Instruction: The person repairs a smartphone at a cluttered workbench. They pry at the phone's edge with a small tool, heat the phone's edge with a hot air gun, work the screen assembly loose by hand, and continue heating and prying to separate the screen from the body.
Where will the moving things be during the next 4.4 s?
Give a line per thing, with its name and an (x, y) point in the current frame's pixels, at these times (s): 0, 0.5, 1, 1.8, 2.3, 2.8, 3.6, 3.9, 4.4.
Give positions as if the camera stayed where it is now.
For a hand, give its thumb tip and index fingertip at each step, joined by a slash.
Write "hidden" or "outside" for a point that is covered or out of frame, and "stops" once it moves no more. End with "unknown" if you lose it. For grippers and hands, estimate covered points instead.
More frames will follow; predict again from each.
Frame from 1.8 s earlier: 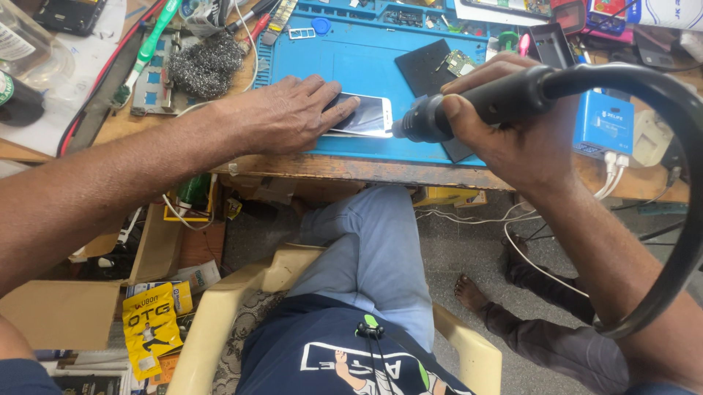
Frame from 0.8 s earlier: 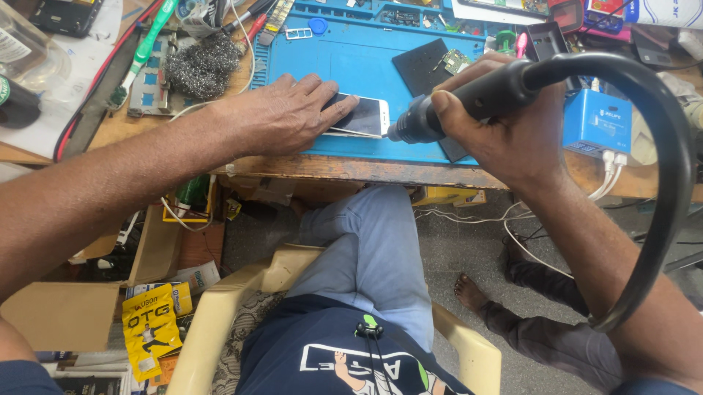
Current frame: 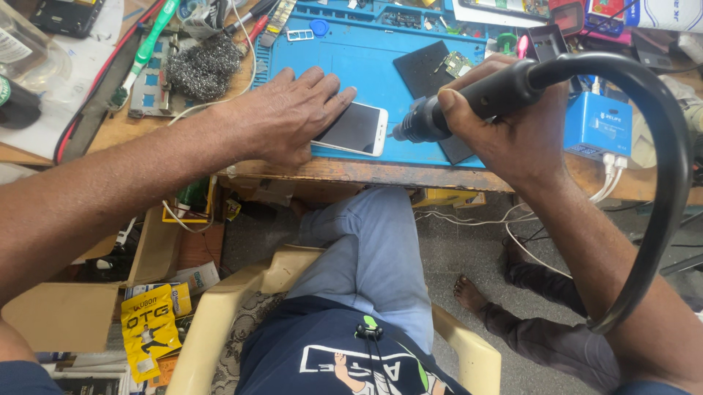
black hot air gun with hose: (478, 99) (471, 84) (471, 114) (491, 107) (470, 114) stops
left hand: (297, 142)/(343, 88) (293, 142)/(313, 106) (297, 146)/(317, 103) (309, 137)/(346, 107) (297, 149)/(348, 97) (297, 154)/(351, 96) (299, 149)/(361, 95) stops
right hand: (446, 96)/(458, 104) (443, 82)/(451, 84) (436, 114)/(444, 111) (456, 101)/(465, 105) (434, 114)/(444, 115) (424, 114)/(436, 117) stops

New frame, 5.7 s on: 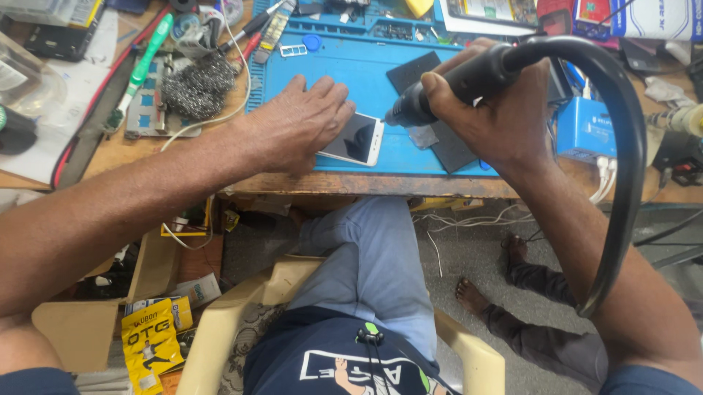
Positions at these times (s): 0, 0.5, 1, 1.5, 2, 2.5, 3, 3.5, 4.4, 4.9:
black hot air gun with hose: (461, 84) (463, 123) (414, 105) (452, 122) (451, 124) (449, 124) (453, 113) (451, 114) (454, 92) (456, 121)
right hand: (433, 84)/(443, 88) (435, 126)/(440, 125) (392, 132)/(408, 125) (430, 118)/(432, 113) (418, 123)/(428, 124) (415, 123)/(427, 122) (424, 114)/(434, 119) (427, 107)/(437, 110) (427, 92)/(438, 95) (425, 118)/(434, 119)

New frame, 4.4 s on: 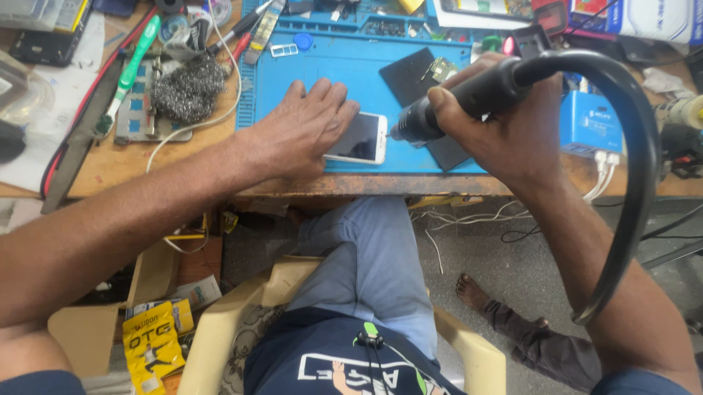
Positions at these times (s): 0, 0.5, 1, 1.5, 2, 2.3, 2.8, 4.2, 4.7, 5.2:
white smartphone: (349, 136) (349, 136) (346, 134) (347, 133) (349, 134) (349, 135) (345, 141) hidden hidden (353, 101)
black hot air gun with hose: (468, 98) (472, 127) (468, 125) (472, 124) (480, 121) (480, 122) (463, 103) outside outside hidden
right hand: (439, 98)/(450, 101) (438, 126)/(447, 126) (433, 124)/(445, 125) (438, 124)/(450, 124) (447, 116)/(456, 116) (448, 122)/(456, 118) (447, 99)/(452, 98) outside outside (643, 203)/(701, 182)

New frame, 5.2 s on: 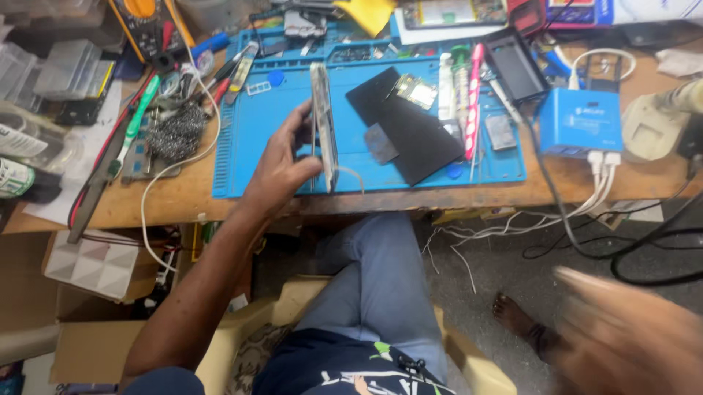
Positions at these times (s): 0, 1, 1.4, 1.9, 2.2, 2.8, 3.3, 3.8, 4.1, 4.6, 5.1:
white smartphone: (323, 126) (307, 106) (308, 107) (309, 114) (312, 117) (320, 123) (329, 123) (327, 137) (334, 142) (336, 153) (319, 151)
thin gray metal pry card: (380, 143) (329, 107) (329, 100) (331, 95) (333, 93) (335, 90) (346, 87) (379, 147) (382, 151) (384, 143) (390, 155)
left hand: (318, 167)/(318, 105) (325, 145)/(281, 84) (333, 138)/(281, 81) (336, 150)/(275, 86) (341, 153)/(279, 89) (342, 160)/(281, 94) (351, 165)/(287, 89) (298, 177)/(305, 107) (294, 177)/(311, 126) (294, 172)/(319, 127) (282, 174)/(309, 127)
right hand: (611, 215)/(666, 188) (324, 119)/(333, 124) (325, 111)/(336, 123) (331, 107)/(338, 113) (329, 103)/(334, 110) (336, 102)/(342, 106) (351, 95)/(360, 92) (371, 139)/(375, 151) (377, 142)/(377, 153) (393, 124)/(390, 134) (390, 153)/(389, 145)

